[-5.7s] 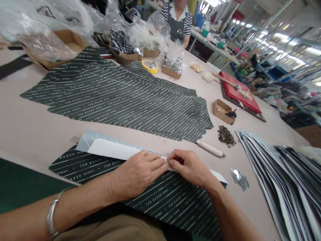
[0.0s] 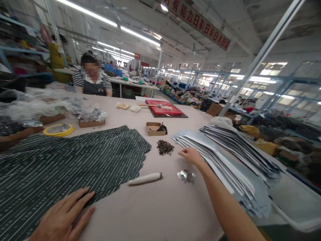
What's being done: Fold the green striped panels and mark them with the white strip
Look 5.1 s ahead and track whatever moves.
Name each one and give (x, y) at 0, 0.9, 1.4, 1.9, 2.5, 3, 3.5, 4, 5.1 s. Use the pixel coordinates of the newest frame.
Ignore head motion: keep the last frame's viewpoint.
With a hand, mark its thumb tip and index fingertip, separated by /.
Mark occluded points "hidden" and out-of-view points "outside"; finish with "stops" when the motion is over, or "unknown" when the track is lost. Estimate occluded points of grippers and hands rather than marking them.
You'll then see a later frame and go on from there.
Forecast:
green striped fabric panel with white strip: (65, 171) (81, 176) (51, 184) outside outside outside outside outside outside
small dark metal fastener: hidden hidden hidden (208, 180) outside outside outside hidden hidden
left hand: (90, 208)/(98, 192) (38, 181)/(32, 175) outside outside/(11, 240) outside outside outside outside unknown

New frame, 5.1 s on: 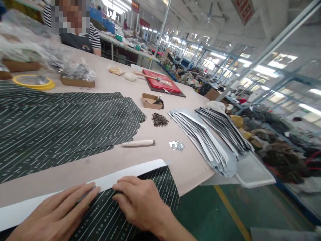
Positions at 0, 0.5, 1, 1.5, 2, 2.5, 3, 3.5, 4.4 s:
green striped fabric panel with white strip: (103, 211) (100, 212) (98, 212) outside outside outside outside outside outside
white-handled hand tool: (139, 143) (139, 143) (139, 143) (139, 143) (139, 143) (138, 142) (124, 173) (105, 177) (32, 199)
small silver metal washer: hidden (181, 150) (171, 149) (94, 187) (92, 185) (85, 192) (86, 195) (85, 194) hidden
right hand: (115, 195)/(112, 192) (183, 153)/(181, 151) (173, 148)/(172, 154) (99, 184)/(100, 193) (96, 184)/(93, 187) (130, 144)/(132, 140) (136, 146)/(137, 167) (97, 162)/(110, 182) outside/(40, 204)

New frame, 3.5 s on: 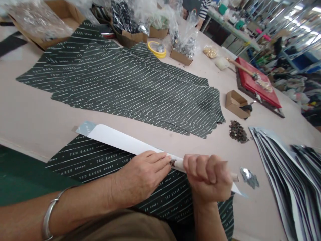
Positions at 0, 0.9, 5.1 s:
green striped fabric panel with white strip: (148, 186) (144, 181) hidden
white-handled hand tool: (203, 169) (166, 152) (220, 150)
right hand: (222, 160)/(214, 182) (151, 140)/(169, 160) (238, 138)/(235, 140)

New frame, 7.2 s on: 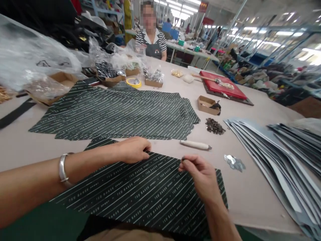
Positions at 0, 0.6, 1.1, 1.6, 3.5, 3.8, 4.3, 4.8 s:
green striped fabric panel with white strip: (140, 191) (147, 190) (151, 186) (150, 191) hidden (147, 182) (138, 186) (139, 185)
small silver metal washer: hidden hidden hidden hidden (229, 157) (217, 155) (160, 162) (159, 162)
small dark metal fastener: (182, 161) (165, 165) (165, 166) hidden hidden hidden hidden hidden
left hand: (147, 156)/(145, 158) (158, 167)/(160, 169) (160, 167)/(161, 167) (161, 166)/(156, 172) unknown
right hand: (184, 160)/(183, 160) (167, 167)/(164, 168) (168, 167)/(167, 158) (172, 172)/(166, 174) (228, 153)/(230, 160) (217, 154)/(217, 159) (164, 163)/(163, 168) (168, 153)/(165, 155)

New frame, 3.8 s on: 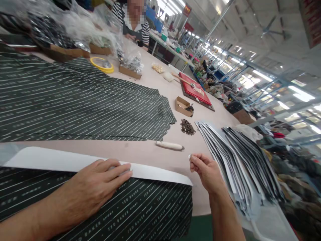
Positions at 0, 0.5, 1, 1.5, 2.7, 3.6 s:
green striped fabric panel with white strip: (110, 201) (102, 210) (102, 209) (108, 208) (102, 207) (105, 206)
white-handled hand tool: (170, 145) (170, 145) (170, 145) (183, 145) (143, 174) (131, 161)
small silver metal washer: (190, 157) (131, 169) (130, 170) (131, 171) (129, 171) (127, 172)
left hand: (113, 178)/(132, 175) (119, 186)/(130, 176) (119, 185)/(130, 174) (119, 186)/(130, 177) (120, 184)/(126, 180) (120, 186)/(123, 182)
right hand: (190, 157)/(189, 161) (135, 170)/(134, 176) (141, 157)/(138, 160) (185, 142)/(186, 140) (131, 170)/(138, 193) (115, 143)/(133, 164)

